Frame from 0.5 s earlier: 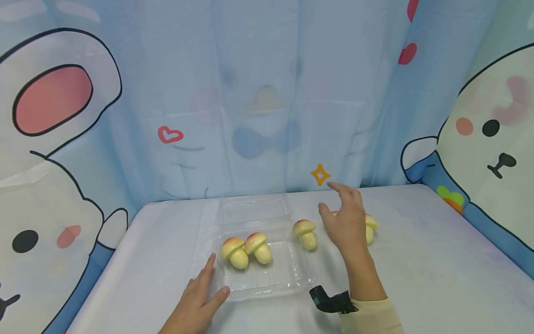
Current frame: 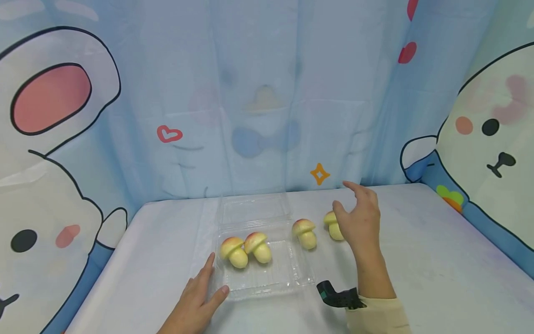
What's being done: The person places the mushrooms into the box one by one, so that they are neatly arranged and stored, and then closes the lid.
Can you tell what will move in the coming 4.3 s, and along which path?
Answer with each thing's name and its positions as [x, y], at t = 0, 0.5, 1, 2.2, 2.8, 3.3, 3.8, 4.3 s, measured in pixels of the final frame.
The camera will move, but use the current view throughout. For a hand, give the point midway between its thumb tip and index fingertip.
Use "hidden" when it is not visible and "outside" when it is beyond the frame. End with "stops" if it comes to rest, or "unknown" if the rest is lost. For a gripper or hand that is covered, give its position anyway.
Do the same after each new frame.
right hand: [354, 192] [360, 193] [366, 199] [369, 214] [380, 220] [381, 220] [386, 220] [385, 214]

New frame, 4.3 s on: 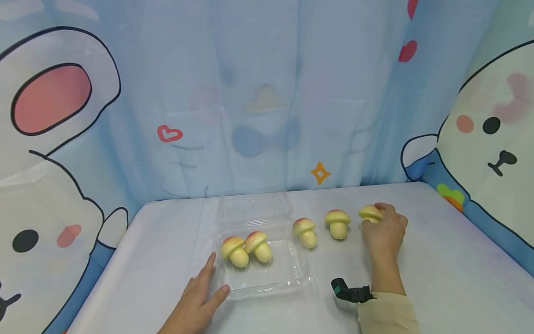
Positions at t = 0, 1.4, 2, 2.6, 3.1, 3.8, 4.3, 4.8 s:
yellow toy mushroom with reddish cap: [371, 217] [358, 203] [351, 201] [332, 201] [320, 201] [306, 205] [293, 210] [286, 214]
right hand: [386, 213] [373, 199] [366, 196] [346, 197] [334, 198] [319, 202] [307, 208] [300, 212]

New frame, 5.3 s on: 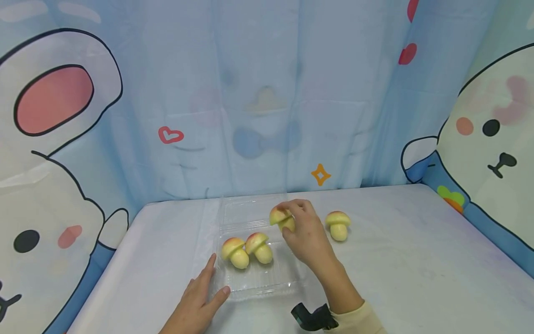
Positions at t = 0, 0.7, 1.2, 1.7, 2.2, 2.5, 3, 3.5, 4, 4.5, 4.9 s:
yellow toy mushroom with reddish cap: [283, 219] [278, 229] [278, 232] [279, 232] [279, 237] [279, 241] [279, 242] stops
right hand: [296, 217] [291, 227] [292, 230] [293, 230] [293, 233] [293, 237] [294, 238] [295, 237] [295, 231] [304, 217] [316, 205]

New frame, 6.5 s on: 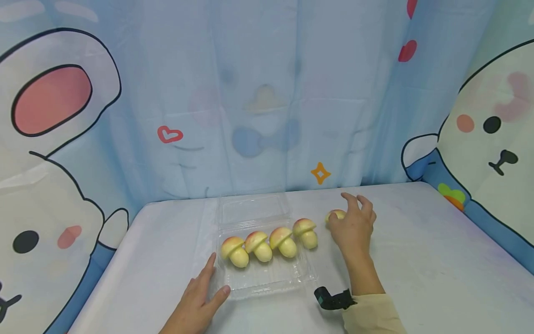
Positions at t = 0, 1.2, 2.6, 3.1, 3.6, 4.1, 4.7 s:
yellow toy mushroom with reddish cap: [337, 222] [337, 222] [336, 220] [336, 216] [334, 208] [327, 205] [317, 204]
right hand: [352, 203] [351, 216] [352, 217] [352, 212] [350, 204] [342, 201] [332, 200]

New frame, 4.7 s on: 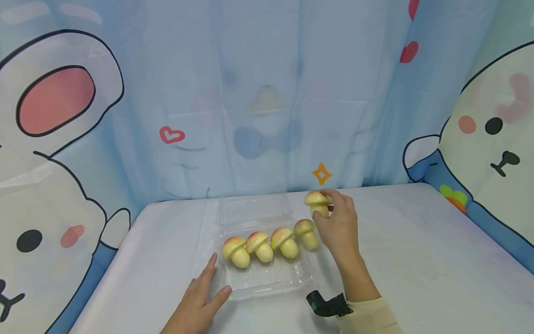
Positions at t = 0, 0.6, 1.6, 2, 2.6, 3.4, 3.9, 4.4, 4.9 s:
yellow toy mushroom with reddish cap: [318, 204] [308, 206] [292, 210] [285, 215] [271, 226] [253, 247] [249, 273] [248, 276] [252, 273]
right hand: [333, 201] [323, 202] [307, 208] [300, 211] [285, 223] [269, 245] [270, 259] [266, 267] [272, 265]

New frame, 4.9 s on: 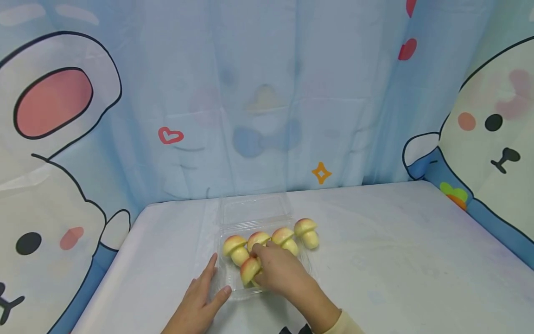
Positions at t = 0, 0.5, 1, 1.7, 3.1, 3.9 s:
right hand: [272, 264] [272, 262] [268, 250] [282, 223] [322, 201] [323, 216]

